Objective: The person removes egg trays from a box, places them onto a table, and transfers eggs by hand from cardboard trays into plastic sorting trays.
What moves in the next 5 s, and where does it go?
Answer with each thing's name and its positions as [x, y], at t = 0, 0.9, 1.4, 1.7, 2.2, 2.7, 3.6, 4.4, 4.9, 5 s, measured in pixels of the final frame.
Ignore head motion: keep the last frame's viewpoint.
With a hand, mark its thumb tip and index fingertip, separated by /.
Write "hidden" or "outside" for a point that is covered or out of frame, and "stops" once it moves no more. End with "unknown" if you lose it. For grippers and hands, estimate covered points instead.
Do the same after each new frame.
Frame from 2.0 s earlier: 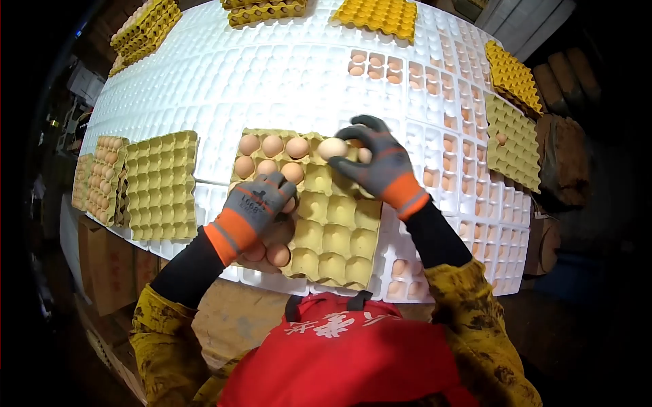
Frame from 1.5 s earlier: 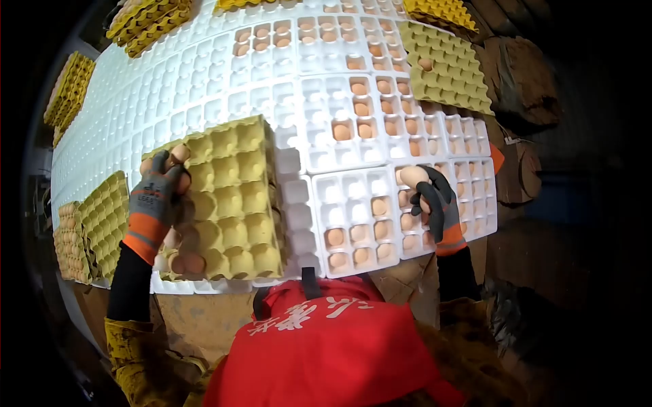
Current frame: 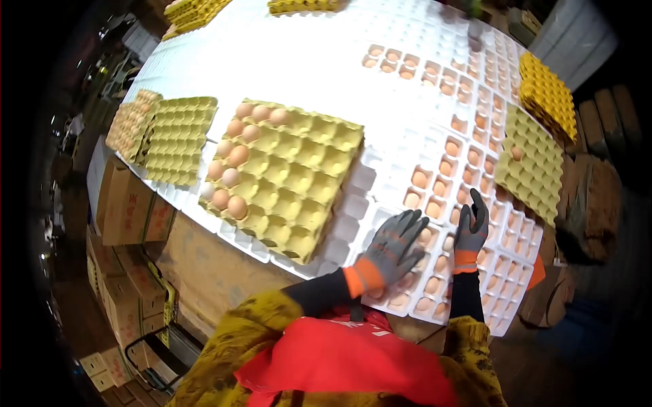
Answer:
handful of brown eggs: [269, 116] [260, 112] [251, 127] [362, 119] [395, 216] hidden hidden hidden hidden hidden
handful of brown eggs: [229, 203] [205, 191] [191, 171] [231, 171] [334, 232] [358, 220] hidden hidden hidden hidden
handful of brown eggs: [239, 120] [239, 120] [239, 120] [239, 120] [239, 120] [239, 120] [239, 120] [228, 127] [211, 162] [209, 163]
handful of brown eggs: [220, 160] [220, 160] [220, 160] [220, 160] [220, 160] [220, 160] [220, 160] [214, 160] [175, 180] [186, 190]
left hand: [409, 250]/[420, 220] [197, 196]/[200, 183] [184, 178]/[198, 152] [219, 188]/[230, 166] [325, 251]/[339, 225] [361, 230]/[374, 214] [269, 184]/[270, 153] [206, 148]/[206, 140] [165, 173]/[177, 155] [186, 192]/[188, 171]
right hand: [460, 207]/[467, 191] [256, 114]/[241, 106] [247, 135]/[237, 129] [339, 128]/[351, 109] [390, 210]/[391, 192] [400, 178]/[399, 157] [352, 147]/[351, 124] [228, 131]/[218, 126] [210, 158]/[202, 158] [208, 163]/[206, 157]

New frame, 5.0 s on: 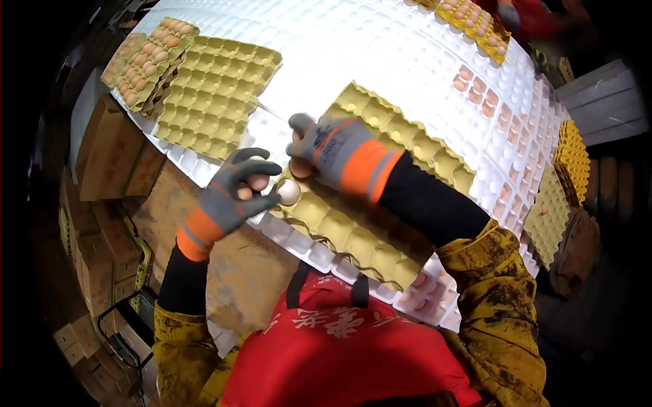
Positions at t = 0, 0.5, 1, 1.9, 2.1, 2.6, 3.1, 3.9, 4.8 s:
olive cardboard egg tray: [369, 188] [369, 188] [369, 188] [369, 188] [369, 188] [369, 188] [369, 188] [369, 188] [200, 67]
white egg: [288, 191] [281, 188] [353, 288] [397, 294] [439, 274] [526, 258] [546, 232] stops
handful of brown eggs: [301, 158] [459, 261] [436, 278] hidden hidden hidden hidden hidden hidden
handful of brown eggs: [253, 185] [252, 187] [344, 313] [383, 317] [383, 311] [357, 285] [417, 307] hidden hidden
left hand: [267, 196]/[271, 163] [276, 205]/[275, 180] [339, 296]/[355, 292] [394, 312]/[389, 293] [398, 311]/[395, 298] [370, 288]/[366, 279] [425, 322]/[429, 307] [340, 236]/[325, 205] [173, 124]/[170, 120]
right hand: [311, 162]/[303, 150] [460, 266]/[465, 253] [435, 276]/[437, 261] [418, 306]/[409, 287] [453, 285]/[444, 269] [532, 269]/[528, 262] [544, 241]/[548, 238] [484, 212]/[496, 195] [449, 200]/[450, 179]

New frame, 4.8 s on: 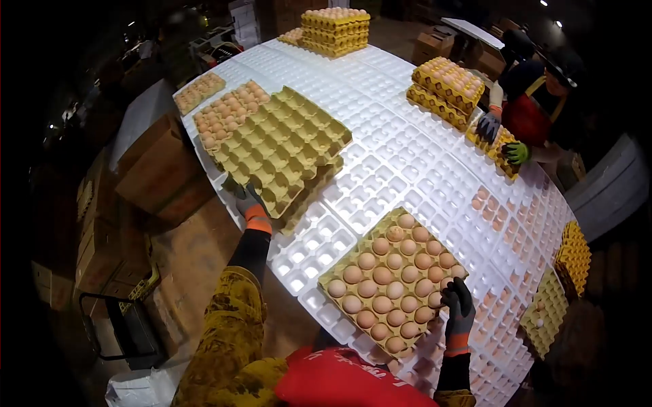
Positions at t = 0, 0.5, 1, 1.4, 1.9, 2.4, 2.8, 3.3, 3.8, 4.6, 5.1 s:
olive cardboard egg tray: [280, 148] [274, 163] [284, 162] [294, 167] [253, 100] [234, 102] stops
olive cardboard egg tray: [301, 193] [301, 193] [301, 193] [303, 185] [257, 115] [246, 132] stops
handful of brown eggs: hidden hidden hidden hidden hidden hidden [373, 324] [403, 317] [402, 292] [500, 230] [482, 203]
handful of brown eggs: hidden hidden hidden hidden hidden hidden [396, 345] [421, 339] [440, 327] [511, 248] [519, 268]
left hand: [244, 185]/[240, 179] [238, 198]/[245, 187] [259, 190]/[259, 189] [256, 184]/[259, 179] [202, 125]/[208, 117] [249, 142]/[249, 127] [365, 341]/[384, 335] [396, 324]/[409, 314] [404, 305]/[417, 291] [499, 237]/[500, 227] [482, 206]/[488, 198]
right hand: [454, 294]/[457, 279] [450, 300]/[456, 287] [450, 302]/[456, 290] [456, 294]/[459, 285] [456, 293]/[461, 284] [448, 316]/[457, 305] [386, 353]/[401, 339] [410, 341]/[425, 329] [427, 332]/[443, 316] [503, 249]/[515, 247] [523, 257]/[525, 247]

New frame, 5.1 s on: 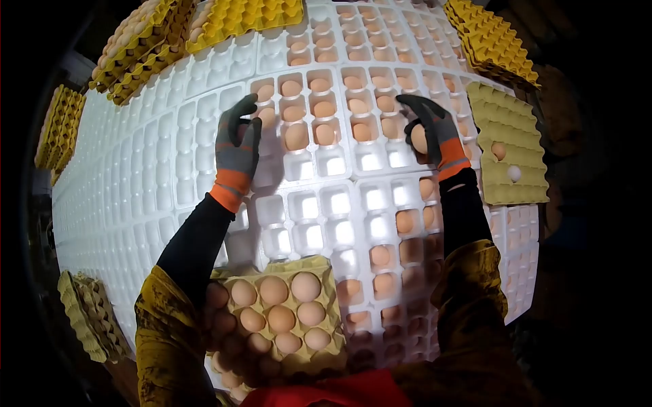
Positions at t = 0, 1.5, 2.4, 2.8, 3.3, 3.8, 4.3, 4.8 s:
handful of brown eggs: hidden [233, 316] [270, 154] [252, 161] [233, 179] stops
handful of brown eggs: hidden [357, 335] [370, 154] [396, 157] [376, 133] hidden hidden hidden
left hand: [261, 124]/[259, 102] [239, 354]/[240, 320] [279, 173]/[280, 153] [248, 166]/[255, 147] [220, 178]/[222, 157] [156, 274]/[156, 255] [180, 353]/[173, 338] [262, 406]/[258, 398]
right hand: [412, 116]/[402, 95] [336, 347]/[336, 308] [355, 152]/[351, 136] [403, 135]/[398, 123] [370, 133]/[373, 109] [339, 152]/[334, 134] [314, 261]/[301, 237] outside/[276, 399]

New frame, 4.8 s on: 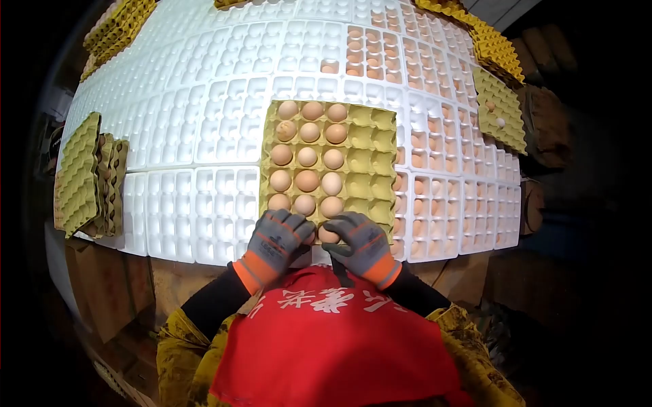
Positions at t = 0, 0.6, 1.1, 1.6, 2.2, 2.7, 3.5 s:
handful of brown eggs: [297, 230] [299, 209] [306, 164] [377, 75] [358, 77] [341, 85] [341, 85]
handful of brown eggs: [330, 233] [350, 207] [340, 176] [405, 94] [421, 97] [415, 95] [415, 95]
handful of brown eggs: hidden hidden hidden hidden hidden [288, 140] [305, 122]
handful of brown eggs: hidden hidden hidden hidden hidden [339, 143] [381, 115]
left hand: [303, 248]/[309, 224] [298, 211]/[301, 192] [306, 191]/[308, 168] [375, 90]/[374, 77] [346, 84]/[357, 80] [289, 145]/[296, 122] [301, 123]/[307, 108]
right hand: [333, 245]/[332, 221] [344, 217]/[350, 189] [339, 199]/[340, 171] [404, 96]/[410, 88] [429, 100]/[426, 87] [348, 154]/[343, 130] [372, 113]/[366, 95]

